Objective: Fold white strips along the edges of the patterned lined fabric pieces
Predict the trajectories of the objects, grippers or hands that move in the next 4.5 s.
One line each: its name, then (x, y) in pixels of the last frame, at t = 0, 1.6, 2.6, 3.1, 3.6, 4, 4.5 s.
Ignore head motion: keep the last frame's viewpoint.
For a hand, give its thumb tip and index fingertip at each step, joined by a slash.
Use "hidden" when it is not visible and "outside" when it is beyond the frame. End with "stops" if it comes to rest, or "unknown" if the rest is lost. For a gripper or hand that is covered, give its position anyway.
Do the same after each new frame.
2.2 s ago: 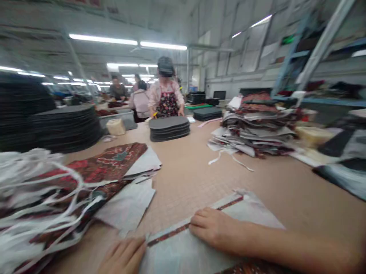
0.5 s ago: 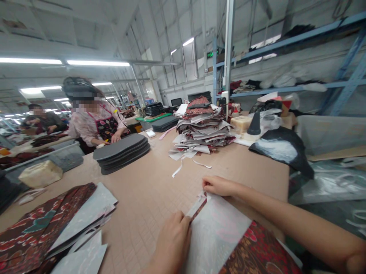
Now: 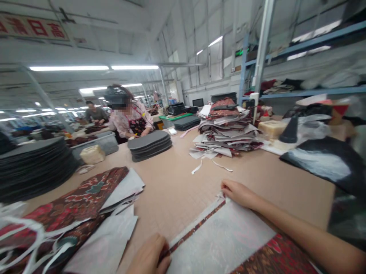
patterned fabric piece with grey lining: hidden outside outside outside outside outside (236, 266)
white fabric strip: (210, 158) (200, 176) (196, 240) (195, 233) (194, 234) (195, 233) (191, 236)
right hand: (226, 189)/(226, 193) (183, 178)/(181, 180) (224, 201)/(224, 202) unknown

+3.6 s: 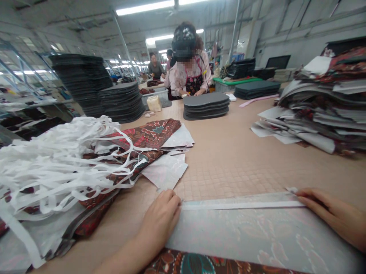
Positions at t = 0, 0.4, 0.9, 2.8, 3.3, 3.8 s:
patterned fabric piece with grey lining: (246, 244) (258, 252) (285, 260) (305, 262) (296, 262) (319, 262)
white fabric strip: (240, 205) (241, 204) (239, 203) (263, 203) (243, 203) (273, 204)
left hand: (175, 210)/(179, 210) (169, 220)/(191, 209) (202, 216)/(221, 208) unknown

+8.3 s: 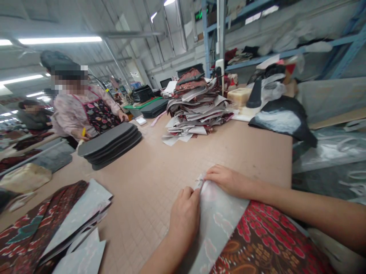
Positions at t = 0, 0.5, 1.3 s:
patterned fabric piece with grey lining: (234, 228) (235, 233) (218, 250)
left hand: (197, 199)/(200, 195) (199, 200)/(204, 190) outside/(158, 262)
right hand: (212, 179)/(204, 182) (212, 183)/(203, 184) (207, 186)/(207, 191)

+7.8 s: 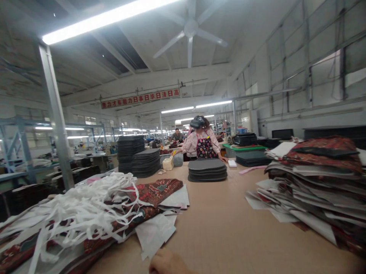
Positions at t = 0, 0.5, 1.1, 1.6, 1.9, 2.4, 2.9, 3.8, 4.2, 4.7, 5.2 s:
right hand: outside (157, 273)/outside (156, 265)/(154, 273) (156, 264)/(157, 273) (156, 263)/(157, 273) (160, 260)/(157, 265) (160, 267)/outside outside outside outside outside

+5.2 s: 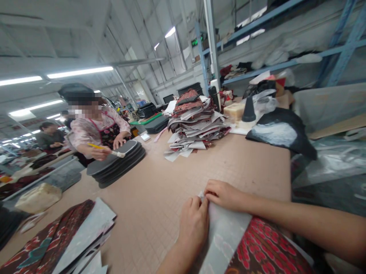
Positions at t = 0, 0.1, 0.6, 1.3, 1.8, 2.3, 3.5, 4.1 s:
white fabric strip: hidden hidden hidden hidden hidden outside (134, 217) (155, 217)
right hand: (208, 195)/(206, 198) (206, 195)/(206, 197) (208, 194)/(205, 195) (200, 183)/(202, 187) (219, 252)/(216, 264) outside (172, 205)/(173, 198) (187, 183)/(188, 185)

